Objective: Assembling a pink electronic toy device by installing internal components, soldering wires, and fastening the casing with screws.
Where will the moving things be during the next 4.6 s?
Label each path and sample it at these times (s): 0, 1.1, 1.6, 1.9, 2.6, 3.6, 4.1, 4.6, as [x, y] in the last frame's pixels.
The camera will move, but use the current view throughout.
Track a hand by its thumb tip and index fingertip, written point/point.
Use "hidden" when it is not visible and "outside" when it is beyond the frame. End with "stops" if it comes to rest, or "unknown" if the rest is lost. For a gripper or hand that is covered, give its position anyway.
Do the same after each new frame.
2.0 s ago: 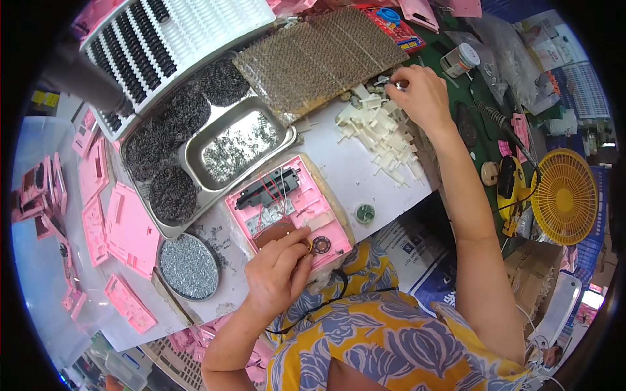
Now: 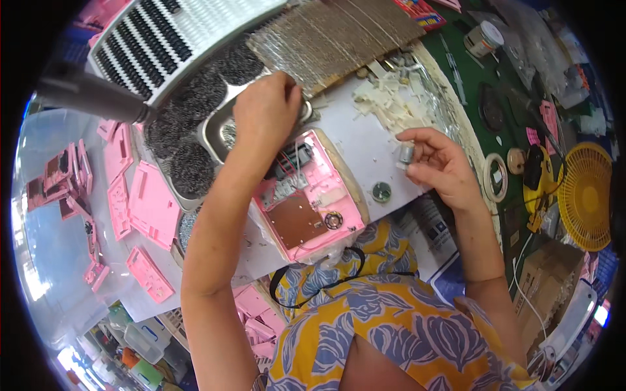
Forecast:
small silver motor: [405, 153] [349, 224] [341, 230] [339, 239] [354, 206] [320, 172] hidden hidden
left hand: [297, 88]/[287, 88] [336, 244]/[327, 219] [332, 243]/[316, 222] [330, 247]/[320, 238] [305, 189]/[291, 181] [293, 212]/[286, 206] [284, 186]/[277, 180] [300, 194]/[296, 186]
right hand: [409, 173]/[396, 139] [355, 242]/[337, 205] [349, 240]/[334, 214] [349, 246]/[342, 234] [362, 213]/[358, 200] [335, 170]/[330, 158] [314, 186]/[307, 177] [318, 183]/[320, 175]

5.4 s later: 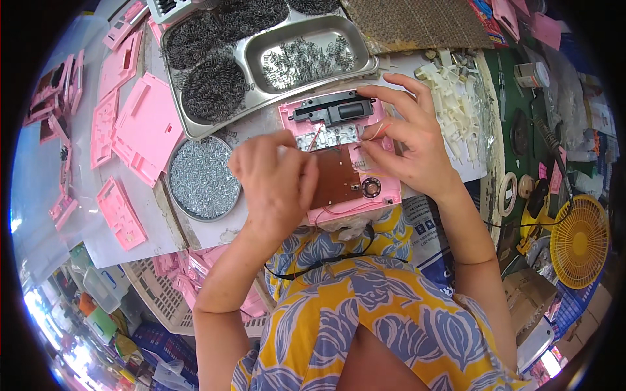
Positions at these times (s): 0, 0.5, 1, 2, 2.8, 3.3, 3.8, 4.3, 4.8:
black soldering iron: [558, 154] [558, 154] [558, 154] [466, 179] [453, 188] [470, 183] [462, 180] [455, 176] [465, 175]
left hand: [314, 164]/[312, 158] [369, 158]/[376, 145] [345, 146]/[347, 142] [362, 142]/[360, 134] [365, 141]/[364, 133] [364, 142]/[362, 134] [367, 136]/[363, 129] stops
right hand: [371, 142]/[375, 137] [397, 156]/[401, 149] [549, 166]/[551, 166] [430, 181]/[444, 165] [418, 188]/[437, 172] [432, 183]/[455, 165] [422, 181]/[441, 162] [416, 178]/[433, 158] [428, 177]/[445, 156]

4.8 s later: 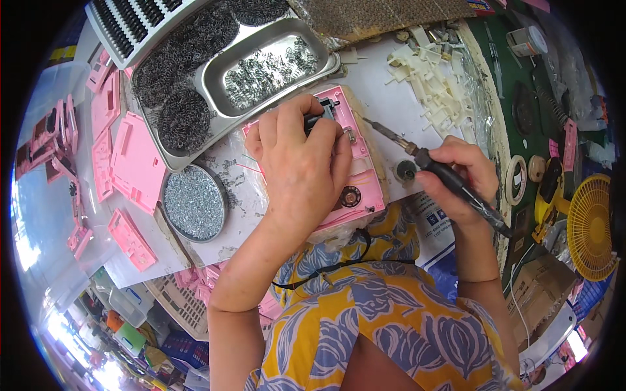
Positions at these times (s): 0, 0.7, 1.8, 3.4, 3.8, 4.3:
black soldering iron: [445, 178] [456, 169] [351, 136] [406, 173] [404, 166] [400, 164]
left hand: [340, 140]/[333, 134] [346, 144]/[334, 135] [311, 161]/[307, 149] [303, 147]/[294, 151] stops
right hand: [413, 177]/[429, 153] [429, 169]/[448, 147] [318, 149]/[307, 95] [382, 177]/[390, 158] [382, 168]/[391, 152] [377, 167]/[384, 150]

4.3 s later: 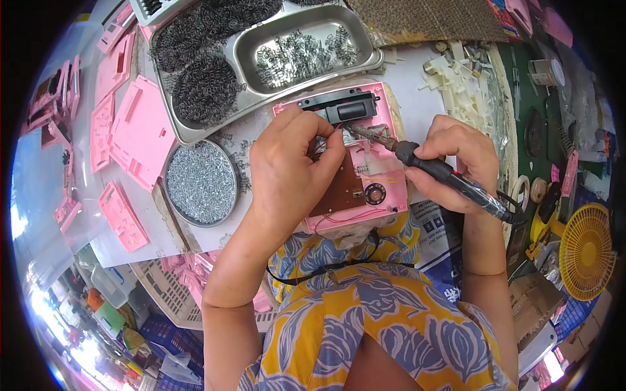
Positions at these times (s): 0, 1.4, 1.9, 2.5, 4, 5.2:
black soldering iron: [435, 169] [509, 183] [525, 173] [426, 158] [505, 221] [489, 220]
left hand: [335, 137]/[325, 139] [341, 150]/[332, 141] [372, 182]/[377, 168] [368, 181]/[367, 170] [364, 187]/[369, 178] [354, 206]/[371, 185]
right hand: [409, 168]/[421, 153] [464, 180]/[483, 164] [454, 184]/[480, 147] [391, 171]/[398, 133] [457, 224]/[467, 211] [447, 228]/[454, 211]

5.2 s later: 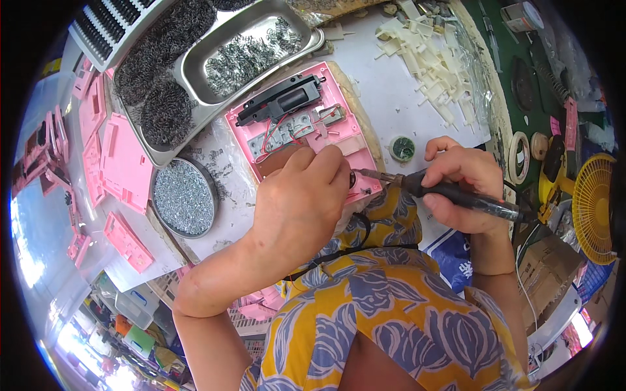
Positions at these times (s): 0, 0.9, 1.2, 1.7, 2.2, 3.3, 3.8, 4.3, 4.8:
black soldering iron: [442, 191] [592, 141] [581, 112] stops
pink plastic back cover: hidden hidden hidden hidden hidden hidden hidden [200, 60] [309, 138]
left hand: [328, 194]/[341, 169] [325, 181]/[337, 165] [297, 181]/[296, 148] [321, 147]/[337, 124] [303, 144]/[303, 127] [307, 205]/[323, 137] [308, 211]/[324, 146] [291, 163]/[249, 67] [303, 174]/[233, 114]
right hand: [430, 203]/[434, 182] [577, 119]/[576, 121] [555, 147]/[542, 133] [354, 190]/[360, 164] [339, 114]/[356, 111] outside unknown

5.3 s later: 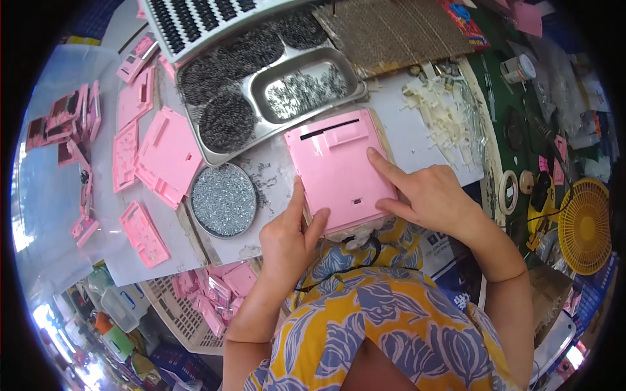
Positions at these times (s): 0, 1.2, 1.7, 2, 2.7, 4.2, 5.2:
gray electric screwdriver: hidden [521, 218] [497, 201] [510, 208] [525, 227] [527, 213] [521, 205]
left hand: [321, 214]/[298, 178] [365, 210]/[365, 201] [366, 207]/[361, 204] [379, 213]/[368, 213] [387, 214]/[380, 212] [344, 201]/[341, 190] [375, 204]/[377, 196]
right hand: [382, 203]/[373, 156] [458, 255]/[437, 125] [445, 267]/[431, 181] [449, 271]/[446, 186] [479, 261]/[475, 191] [465, 238]/[469, 172] [471, 246]/[459, 177]

